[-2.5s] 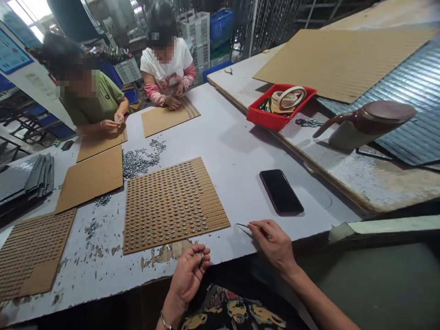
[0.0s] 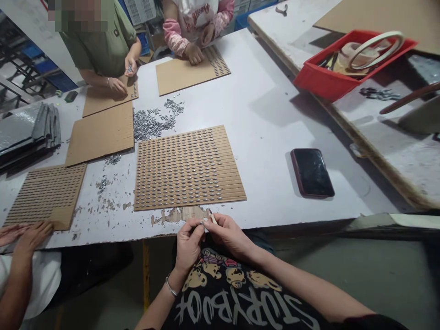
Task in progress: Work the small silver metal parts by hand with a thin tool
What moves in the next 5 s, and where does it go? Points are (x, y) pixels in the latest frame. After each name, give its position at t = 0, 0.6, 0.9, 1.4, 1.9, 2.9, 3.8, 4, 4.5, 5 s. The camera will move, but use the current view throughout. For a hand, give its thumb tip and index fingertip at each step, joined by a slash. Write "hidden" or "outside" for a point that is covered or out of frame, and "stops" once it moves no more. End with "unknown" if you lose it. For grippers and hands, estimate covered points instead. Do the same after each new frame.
left hand: (201, 226)/(202, 225) (209, 229)/(209, 235) (208, 224)/(207, 231) (206, 222)/(207, 228) (206, 223)/(206, 230) (208, 224)/(206, 227) (207, 227)/(206, 230) stops
right hand: (205, 222)/(213, 229) (209, 224)/(210, 227) (218, 219)/(213, 219) (215, 223)/(212, 222) (215, 224)/(214, 227) stops

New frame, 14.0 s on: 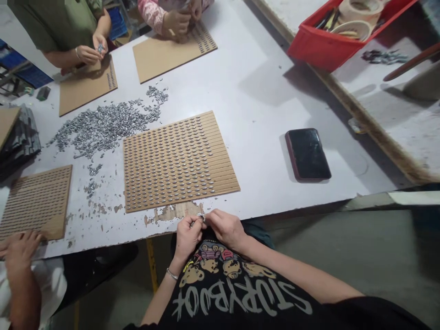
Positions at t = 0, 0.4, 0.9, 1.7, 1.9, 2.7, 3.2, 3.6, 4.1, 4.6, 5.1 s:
right hand: (210, 220)/(205, 222) (209, 221)/(205, 223) (209, 220)/(205, 222) (209, 220)/(203, 221) (209, 221)/(203, 223) (211, 214)/(206, 212) (204, 218)/(209, 225) (205, 220)/(212, 227) (204, 217)/(208, 224) (211, 213)/(209, 220) (207, 218)/(205, 221)

